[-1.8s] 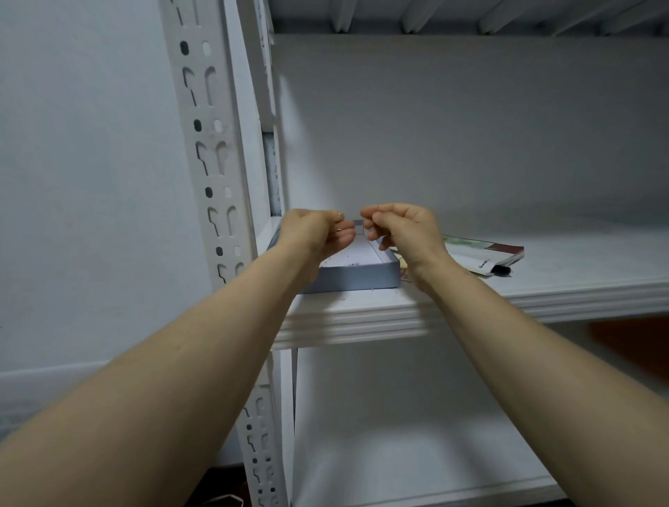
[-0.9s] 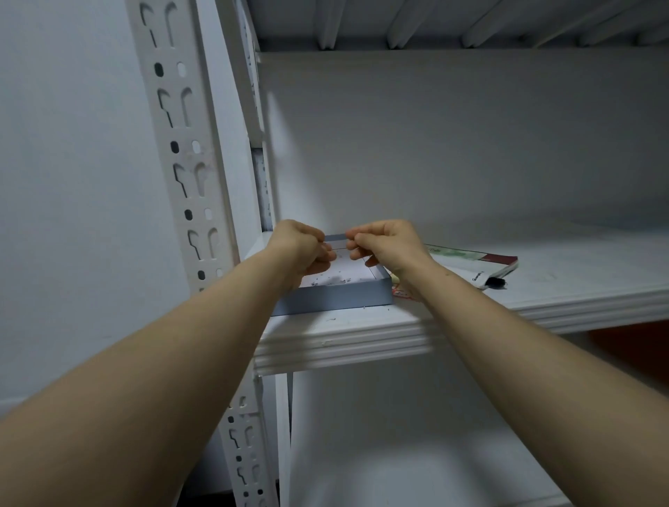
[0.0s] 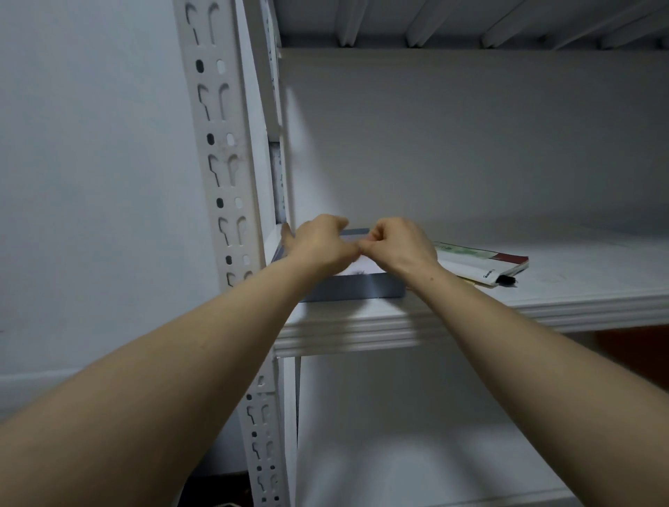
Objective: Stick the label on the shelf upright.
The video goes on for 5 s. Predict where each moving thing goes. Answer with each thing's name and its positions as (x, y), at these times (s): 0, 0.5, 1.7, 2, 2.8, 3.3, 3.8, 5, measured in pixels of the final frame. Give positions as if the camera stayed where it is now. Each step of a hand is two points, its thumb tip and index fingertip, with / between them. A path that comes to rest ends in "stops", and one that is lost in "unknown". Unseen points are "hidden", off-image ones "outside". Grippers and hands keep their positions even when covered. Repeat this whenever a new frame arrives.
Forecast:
left hand: (352, 245)/(354, 236) (185, 268)/(186, 241) (226, 266)/(235, 262) (227, 265)/(238, 261) (226, 267)/(238, 262) (225, 266)/(237, 262) stops
right hand: (356, 245)/(367, 252) (276, 304)/(275, 282) (251, 310)/(259, 299) (249, 313)/(249, 302) (250, 310)/(253, 302) (252, 301)/(251, 295) (251, 300)/(244, 300) (250, 302)/(245, 295)

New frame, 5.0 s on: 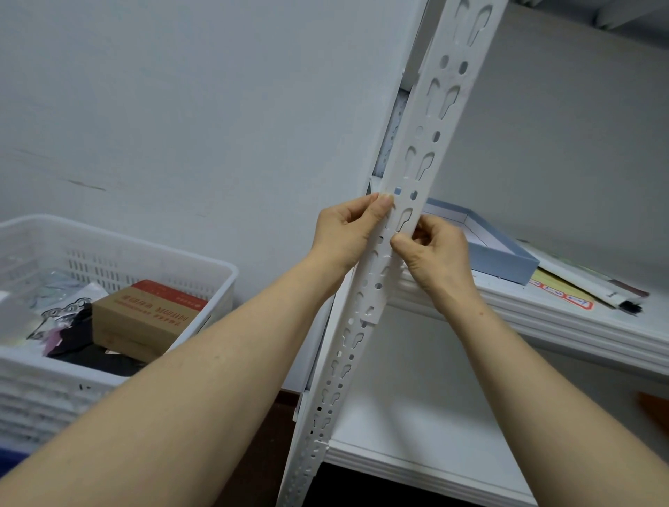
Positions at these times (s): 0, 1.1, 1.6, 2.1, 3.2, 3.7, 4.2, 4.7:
left hand: (390, 197)/(397, 197) (389, 198)/(392, 199) (389, 199)/(389, 198) (389, 198)/(392, 199) (388, 198)/(390, 200) (409, 250)/(421, 236) (431, 269)/(437, 271) (444, 248)/(462, 266)
right hand: (392, 238)/(389, 230) (398, 248)/(391, 235) (394, 242)/(390, 234) (392, 244)/(392, 236) (396, 247)/(389, 234) (425, 262)/(434, 249) (429, 272)/(440, 277) (474, 247)/(449, 262)

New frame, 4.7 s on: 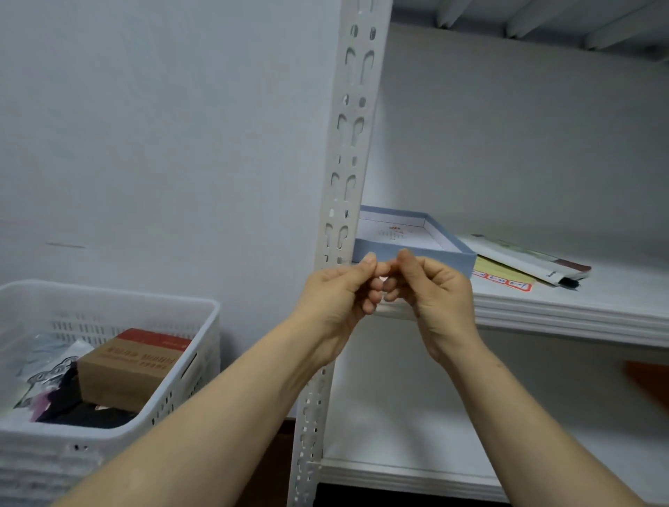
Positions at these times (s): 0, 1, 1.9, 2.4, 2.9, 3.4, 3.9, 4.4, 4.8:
small silver screw-like piece: hidden (442, 216) hidden hidden (329, 257) hidden hidden hidden hidden
left hand: (376, 257)/(393, 270) (422, 222)/(417, 207) (326, 255)/(334, 232) (319, 226)/(341, 233) stops
right hand: (399, 252)/(383, 268) (444, 217)/(440, 210) (351, 263)/(345, 244) (334, 256)/(334, 249) (329, 256)/(333, 243) (343, 250)/(336, 254) (338, 249)/(333, 249) stops

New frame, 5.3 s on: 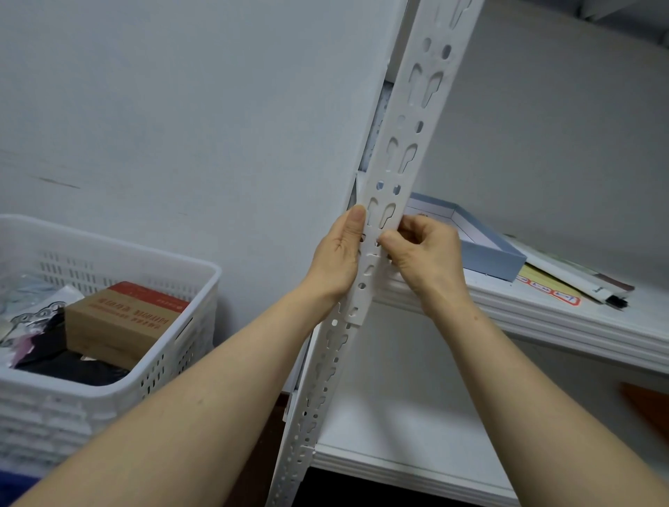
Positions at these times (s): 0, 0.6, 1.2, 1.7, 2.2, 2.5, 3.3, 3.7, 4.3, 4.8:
left hand: (360, 203)/(379, 213) (358, 204)/(379, 214) (359, 205)/(379, 214) (377, 238)/(375, 215) (379, 242)/(375, 220) (374, 251)/(378, 214) (390, 239)/(386, 218) (387, 250)/(376, 218) stops
right hand: (380, 235)/(373, 223) (389, 246)/(371, 225) (379, 244)/(374, 230) (402, 251)/(378, 243) (398, 248)/(377, 242) (398, 247)/(377, 233) (400, 246)/(378, 232) (399, 249)/(374, 230) (402, 256)/(381, 231) (401, 261)/(377, 233)

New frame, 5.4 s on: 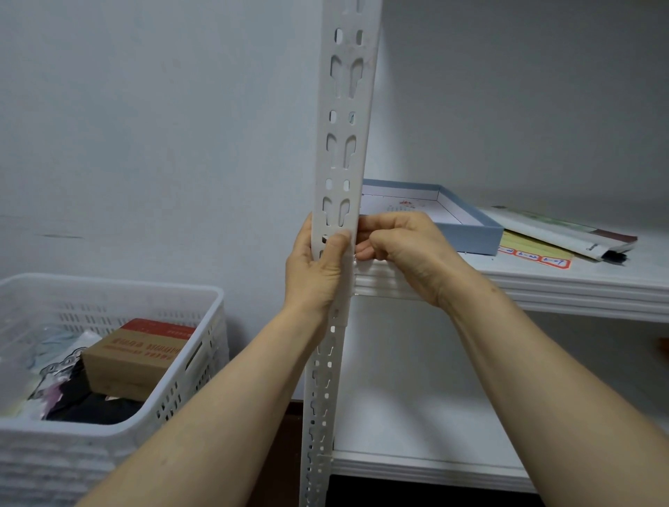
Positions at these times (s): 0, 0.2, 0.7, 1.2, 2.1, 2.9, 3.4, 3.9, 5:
left hand: (343, 233)/(343, 213) (343, 236)/(343, 214) (342, 244)/(337, 213) (338, 248)/(330, 214) (341, 243)/(340, 214) (353, 239)/(345, 215) (351, 249)/(340, 214) (346, 241)/(339, 214) (345, 241)/(335, 214)

